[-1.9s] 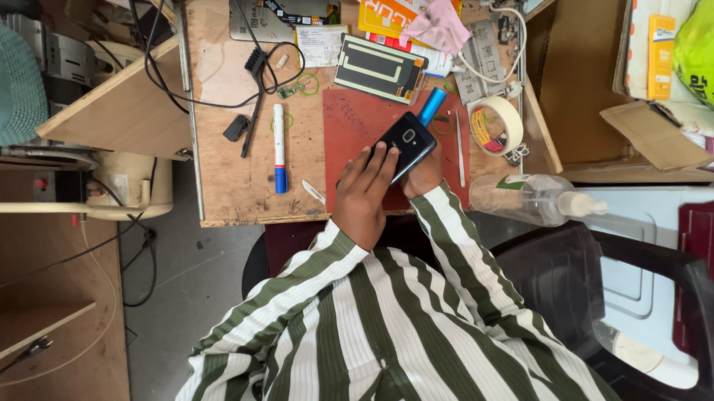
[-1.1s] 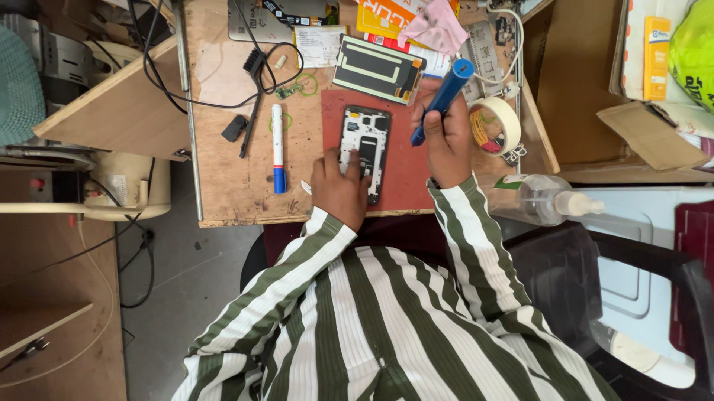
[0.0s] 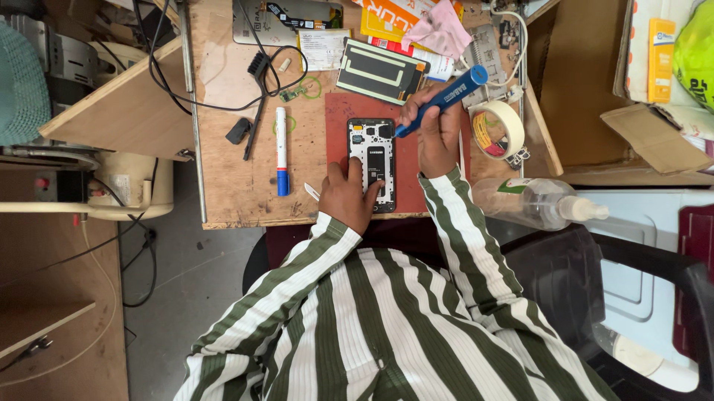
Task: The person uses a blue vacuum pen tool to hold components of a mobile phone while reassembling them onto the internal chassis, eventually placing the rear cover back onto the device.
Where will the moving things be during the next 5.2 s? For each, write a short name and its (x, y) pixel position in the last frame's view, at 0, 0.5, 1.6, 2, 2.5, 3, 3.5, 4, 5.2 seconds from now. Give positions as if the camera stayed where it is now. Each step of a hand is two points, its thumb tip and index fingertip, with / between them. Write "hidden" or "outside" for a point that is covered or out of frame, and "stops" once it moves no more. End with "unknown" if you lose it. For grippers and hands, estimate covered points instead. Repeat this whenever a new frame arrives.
blue pen tool: (440, 102) (438, 103) (423, 107) (421, 106) (423, 105) (432, 103) (442, 103) (428, 106) (426, 105)
left hand: (379, 184)/(356, 162) (380, 183)/(356, 164) (380, 183)/(356, 164) (379, 184)/(355, 164) (388, 187)/(377, 154) (399, 191)/(377, 149) stops
right hand: (432, 109)/(424, 101) (429, 110)/(423, 102) (410, 113)/(408, 110) (415, 113)/(409, 107) (417, 112)/(410, 107) (430, 109)/(419, 104) (440, 108)/(429, 104) (422, 112)/(415, 107) (419, 113)/(412, 107)

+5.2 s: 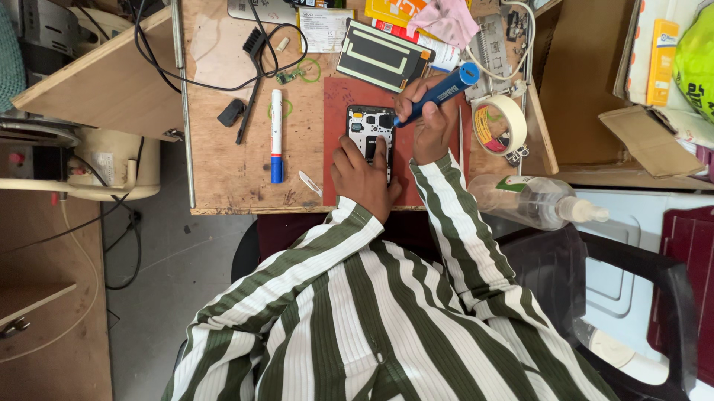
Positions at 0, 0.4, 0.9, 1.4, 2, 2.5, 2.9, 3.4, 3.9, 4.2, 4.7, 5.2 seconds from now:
black Samsung phone: (369, 154) (369, 154) (370, 154) (376, 156) (405, 161) (387, 140) (336, 128) (336, 134) (383, 160) (395, 169) (400, 172) (404, 166)
blue pen tool: (436, 95) (435, 95) (467, 97) (535, 100) (538, 104) (551, 109) (554, 107) (477, 107) (411, 116) (420, 119) (422, 123) (427, 121)
left hand: (396, 183)/(380, 139) (396, 183)/(380, 139) (392, 181)/(380, 138) (358, 156)/(359, 134) (395, 183)/(395, 154) (357, 144)/(357, 126) (341, 132)/(356, 123) (352, 155)/(376, 147) (364, 147)/(381, 140) (370, 152)/(383, 145) (375, 154)/(388, 147) (392, 165)/(386, 136)
right hand: (430, 103)/(421, 96) (428, 103)/(420, 96) (463, 102)/(450, 95) (542, 103)/(513, 96) (543, 108)/(518, 100) (557, 111)/(530, 103) (557, 111)/(529, 106) (439, 107)/(445, 105) (394, 122)/(394, 119) (405, 132)/(406, 130) (410, 133)/(405, 128) (402, 137)/(400, 132)

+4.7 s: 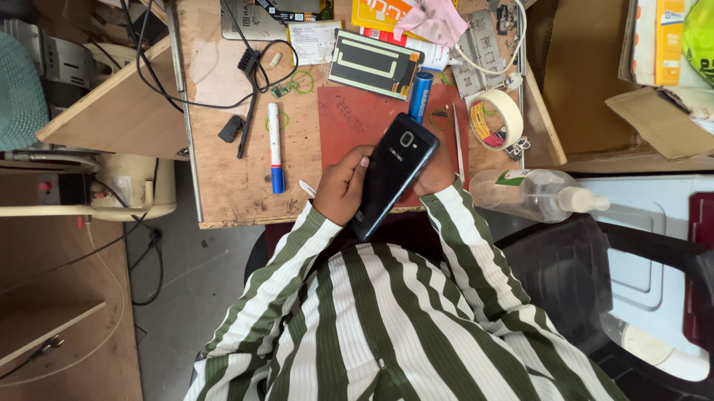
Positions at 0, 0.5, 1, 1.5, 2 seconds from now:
black Samsung phone: (394, 175) (397, 168) (390, 152) (366, 146) (371, 153)
blue pen tool: (412, 125) (417, 122) (426, 121) (420, 134) (424, 136)
left hand: (365, 159)/(378, 151) (382, 168)/(375, 140) (394, 192)/(354, 125) (379, 173)/(348, 136) (370, 155)/(346, 128)
right hand: (402, 136)/(396, 131) (395, 140)/(393, 135) (412, 120)/(413, 116) (413, 129)/(436, 96) (457, 103)/(471, 79)

